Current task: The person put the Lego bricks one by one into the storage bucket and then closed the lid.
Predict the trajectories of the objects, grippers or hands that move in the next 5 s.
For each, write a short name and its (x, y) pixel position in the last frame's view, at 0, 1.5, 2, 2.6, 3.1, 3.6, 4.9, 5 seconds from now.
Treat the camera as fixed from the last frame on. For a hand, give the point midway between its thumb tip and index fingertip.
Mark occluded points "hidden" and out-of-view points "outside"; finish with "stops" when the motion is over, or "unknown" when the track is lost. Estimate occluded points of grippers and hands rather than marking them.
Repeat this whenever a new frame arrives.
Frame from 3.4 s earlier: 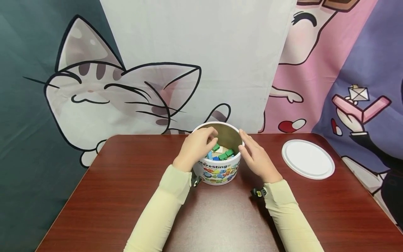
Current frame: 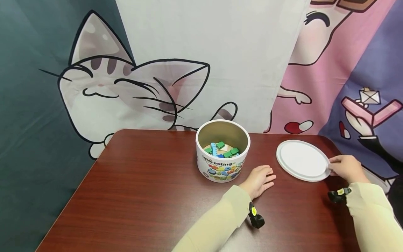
round white bucket lid: (303, 160) (286, 143) (293, 135) (264, 132) (239, 129) (226, 132) (225, 138) (225, 138)
left hand: (272, 168) (276, 160) (272, 163) (241, 154) (207, 132) (205, 132) stops
right hand: (332, 166) (305, 143) unknown

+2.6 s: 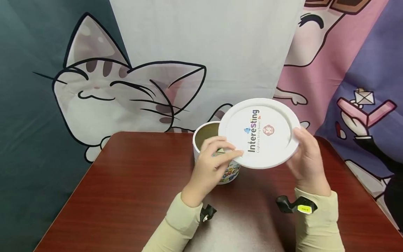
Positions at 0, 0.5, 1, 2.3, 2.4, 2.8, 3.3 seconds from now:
round white bucket lid: (259, 133) (234, 130) (222, 133) (220, 140) stops
left hand: (237, 156) (203, 134) (202, 134) (202, 137) stops
right hand: (290, 123) (257, 128) (244, 136) (243, 137) (244, 135) (240, 134) (239, 136)

